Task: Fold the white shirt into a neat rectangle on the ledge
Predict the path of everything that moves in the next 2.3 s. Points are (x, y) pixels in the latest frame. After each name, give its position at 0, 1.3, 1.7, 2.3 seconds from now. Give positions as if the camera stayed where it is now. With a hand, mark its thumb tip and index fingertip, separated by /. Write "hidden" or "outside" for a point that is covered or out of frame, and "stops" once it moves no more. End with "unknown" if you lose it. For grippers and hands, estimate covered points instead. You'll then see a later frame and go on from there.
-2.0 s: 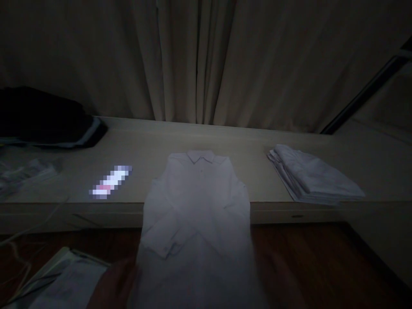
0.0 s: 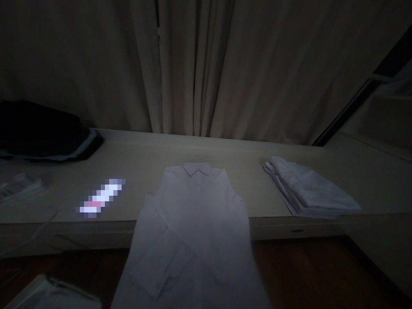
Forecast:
white collared shirt: hidden (191, 215) (182, 205) (182, 207)

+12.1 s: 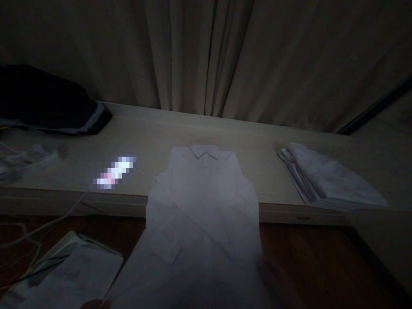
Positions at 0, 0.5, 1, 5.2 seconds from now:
right hand: (260, 261)/(257, 263) (237, 242)/(234, 233) (235, 240)/(234, 233) unknown

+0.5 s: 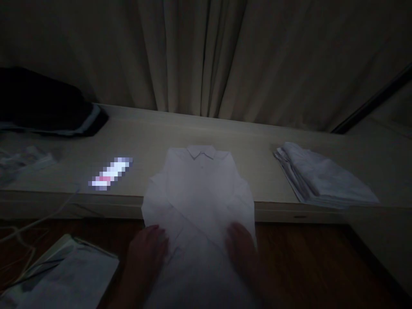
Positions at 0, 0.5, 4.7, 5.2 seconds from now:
white collared shirt: (200, 223) (200, 226) hidden (205, 199)
left hand: (166, 242)/(164, 234) (170, 262)/(176, 249) unknown

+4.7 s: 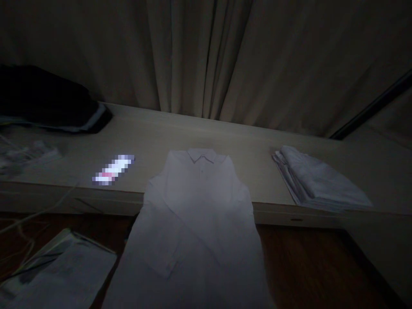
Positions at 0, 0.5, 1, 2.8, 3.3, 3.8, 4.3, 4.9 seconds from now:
white collared shirt: hidden (203, 197) (202, 178) (198, 187) (194, 230) (196, 227) (195, 222) (192, 221)

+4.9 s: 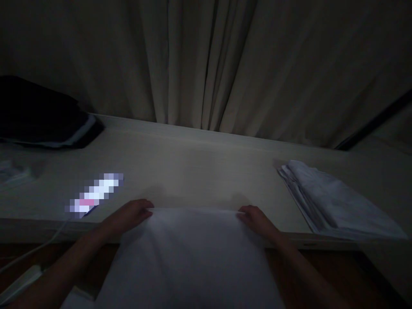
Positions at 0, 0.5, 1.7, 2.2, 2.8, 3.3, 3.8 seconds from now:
white collared shirt: (190, 257) (198, 250) (193, 255) (196, 229) (200, 203) (201, 203) (210, 185)
left hand: (151, 211)/(154, 210) (162, 204)/(166, 201) unknown
right hand: (239, 214)/(239, 217) (235, 204)/(233, 204) (267, 284)/(264, 276) unknown

